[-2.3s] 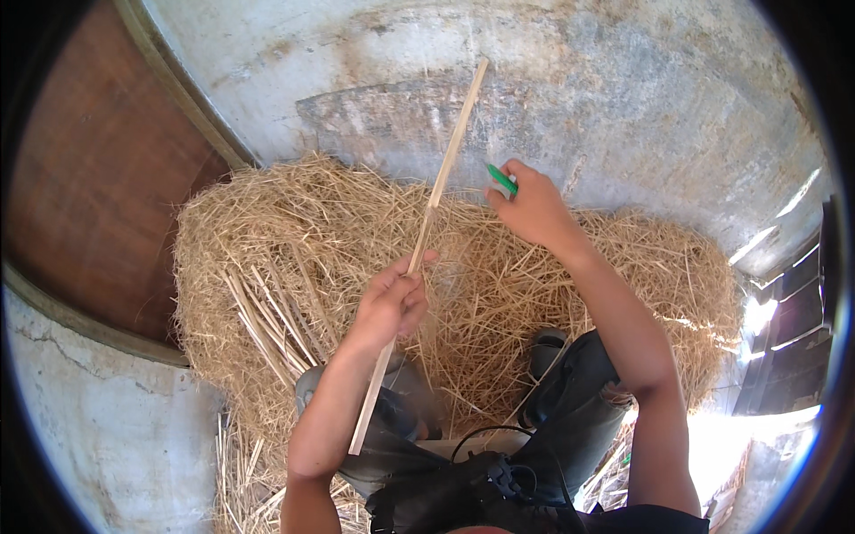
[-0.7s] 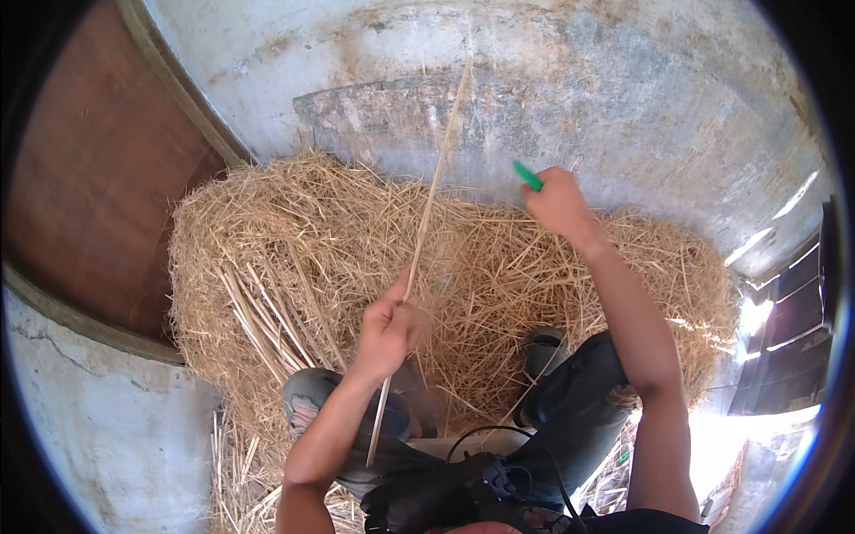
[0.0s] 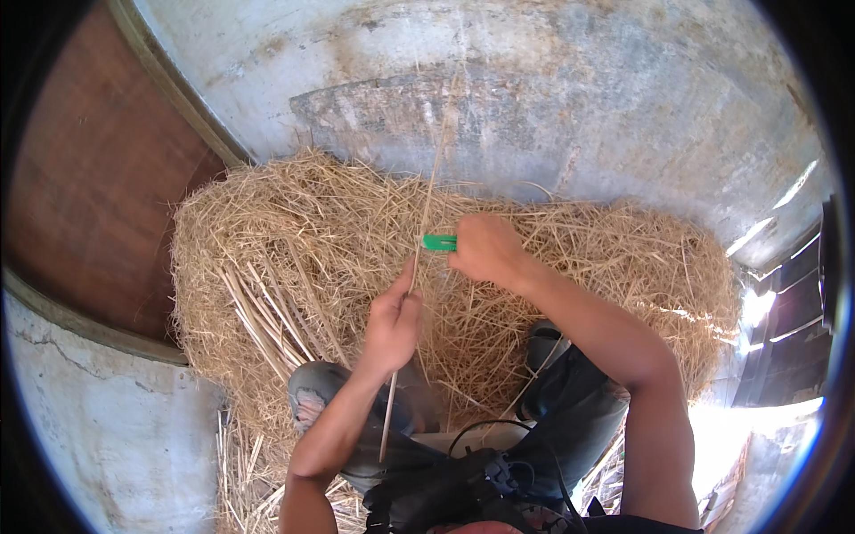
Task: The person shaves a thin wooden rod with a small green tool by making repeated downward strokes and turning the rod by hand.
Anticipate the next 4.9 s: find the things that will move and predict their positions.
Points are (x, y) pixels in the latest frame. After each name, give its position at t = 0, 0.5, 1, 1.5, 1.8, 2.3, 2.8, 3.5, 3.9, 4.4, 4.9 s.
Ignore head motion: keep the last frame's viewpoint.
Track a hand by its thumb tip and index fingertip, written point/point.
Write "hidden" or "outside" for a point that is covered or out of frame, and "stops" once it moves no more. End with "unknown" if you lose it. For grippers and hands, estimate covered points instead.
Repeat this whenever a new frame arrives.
thin bamboo strip: (415, 264) (432, 287) (413, 253) (442, 263) (452, 259) (478, 293) (428, 277) (441, 259) (424, 265) (435, 297) (479, 313)
green utility knife: (450, 243) (577, 162) (455, 259) (496, 200) (511, 174) (608, 152) (682, 175) (504, 208) (464, 255) (504, 191) (605, 167)
left hand: (417, 294)/(411, 260) (420, 330)/(422, 289) (409, 307)/(407, 272) (433, 312)/(427, 282) (441, 317)/(436, 278) (425, 368)/(436, 334) (385, 368)/(397, 335) (434, 287)/(450, 279) (423, 295)/(422, 259) (429, 327)/(434, 292) (434, 372)/(445, 339)
right hand: (461, 255)/(474, 252) (567, 170)/(576, 181) (469, 274)/(476, 269) (505, 211)/(512, 212) (518, 183)/(524, 184) (608, 163)/(616, 168) (670, 176)/(674, 187) (500, 219)/(507, 224) (475, 266)/(485, 265) (501, 211)/(509, 217) (598, 184)/(605, 190)

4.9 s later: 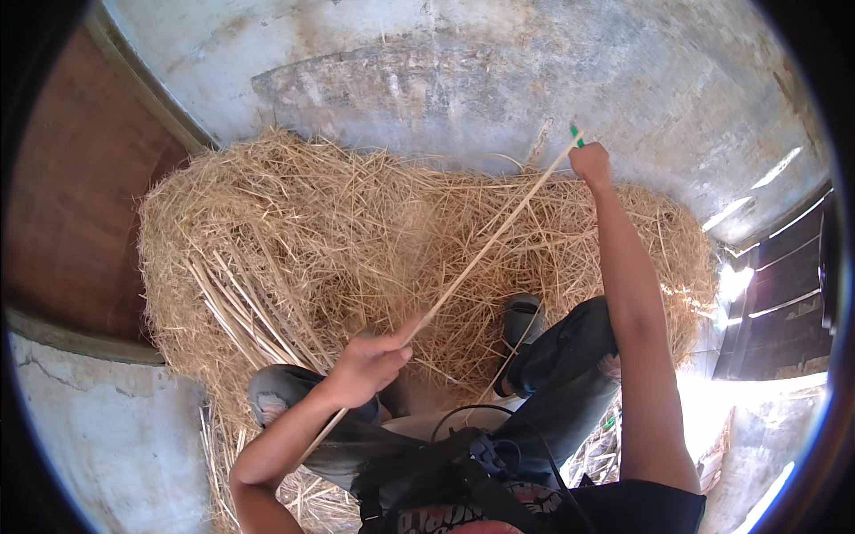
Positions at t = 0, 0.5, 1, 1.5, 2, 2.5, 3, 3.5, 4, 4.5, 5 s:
thin bamboo strip: (452, 290) (405, 266) (412, 261) (378, 268) (401, 291) (401, 277) (415, 284) (405, 280) (399, 283) (394, 274) (389, 270)
green utility knife: (578, 139) (552, 129) (473, 168) (415, 267) (518, 135) (563, 129) (552, 130) (518, 143) (507, 154) (475, 176) (452, 205)
left hand: (408, 353)/(418, 318) (385, 303)/(397, 278) (403, 295)/(413, 269) (381, 284)/(390, 259) (390, 333)/(397, 300) (379, 330)/(393, 305) (389, 337)/(402, 311) (384, 331)/(396, 306) (382, 328)/(394, 304) (380, 319)/(392, 294) (378, 314)/(389, 290)
right hand: (571, 156)/(578, 161) (531, 128)/(535, 146) (434, 177)/(443, 192) (423, 280)/(439, 274) (513, 151)/(523, 160) (551, 129)/(555, 139) (532, 121)/(546, 154) (498, 140)/(525, 177) (498, 172)/(514, 186) (467, 190)/(480, 202) (447, 228)/(462, 234)

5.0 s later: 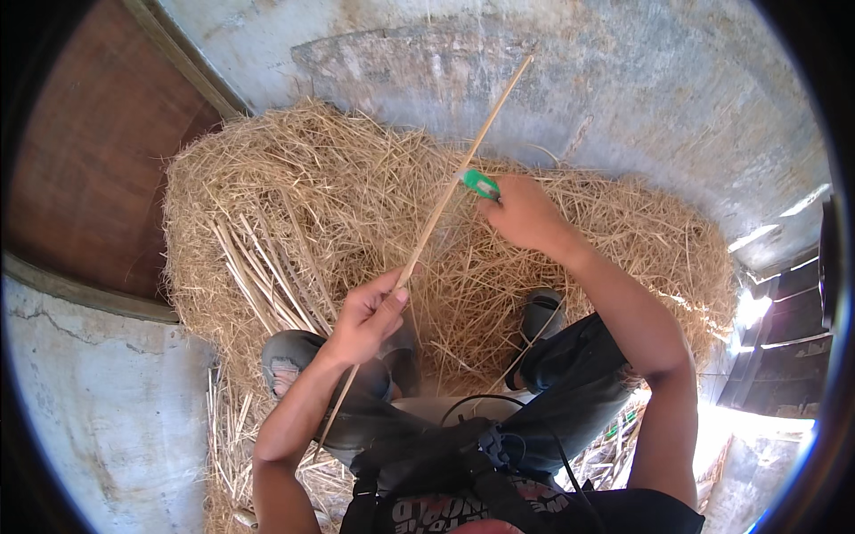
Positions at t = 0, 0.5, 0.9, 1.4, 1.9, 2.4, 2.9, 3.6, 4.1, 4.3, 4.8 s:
thin bamboo strip: (419, 247) (422, 244) (441, 238) (454, 243) (440, 234) (440, 233) (430, 228) (429, 231) (411, 222) (432, 233) (391, 232)
green utility knife: (489, 190) (486, 193) (509, 161) (551, 139) (481, 212) (518, 157) (461, 234) (465, 232) (485, 200) (466, 209) (446, 255)
left hand: (404, 290)/(417, 267) (411, 292)/(419, 264) (420, 298)/(435, 274) (426, 303)/(440, 274) (416, 299)/(429, 273) (414, 296)/(430, 271) (405, 298)/(419, 273) (406, 299)/(420, 274) (402, 280)/(401, 249) (417, 285)/(416, 252) (390, 266)/(397, 245)
right hand: (482, 212)/(496, 220) (463, 205)/(478, 216) (473, 162)/(482, 176) (541, 150)/(557, 169) (480, 224)/(500, 231) (512, 170)/(527, 184) (463, 249)/(483, 253) (464, 246)/(485, 252) (448, 214)/(487, 235) (433, 225)/(473, 243) (437, 274)/(461, 271)

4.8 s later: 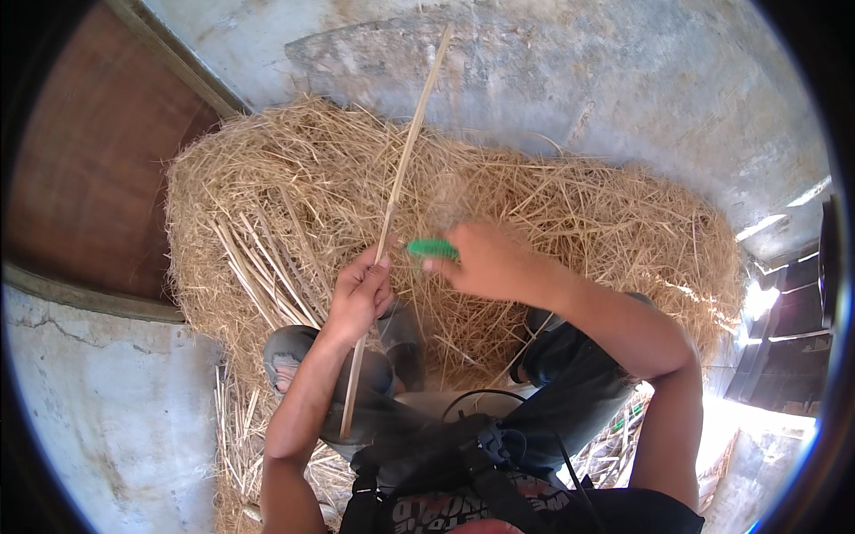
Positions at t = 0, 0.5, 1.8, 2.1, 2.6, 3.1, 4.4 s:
thin bamboo strip: (386, 227) (404, 247) (414, 291) (319, 325) (385, 275) (435, 256) (443, 257)
green utility knife: (442, 248) (442, 218) (537, 151) (640, 147) (536, 170) (508, 168) (525, 165)
left hand: (386, 261)/(393, 239) (400, 267)/(417, 254) (361, 376)/(380, 358) (313, 405)/(331, 391) (377, 312)/(393, 314) (415, 310)/(432, 324) (414, 320)/(430, 303)
right hand: (433, 268)/(458, 265) (466, 230)/(469, 218) (554, 156)/(557, 154) (634, 152)/(639, 157) (523, 173)/(535, 179) (494, 169)/(511, 189) (511, 167)/(537, 193)

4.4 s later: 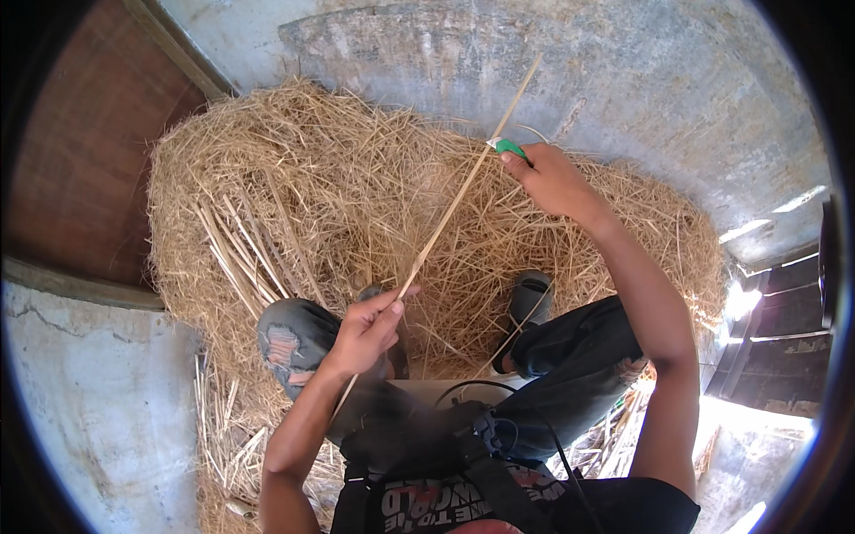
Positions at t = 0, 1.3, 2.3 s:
green utility knife: (517, 154) (464, 207) (459, 209)
right hand: (504, 155)/(527, 182) (451, 213)/(480, 236) (428, 218)/(448, 245)

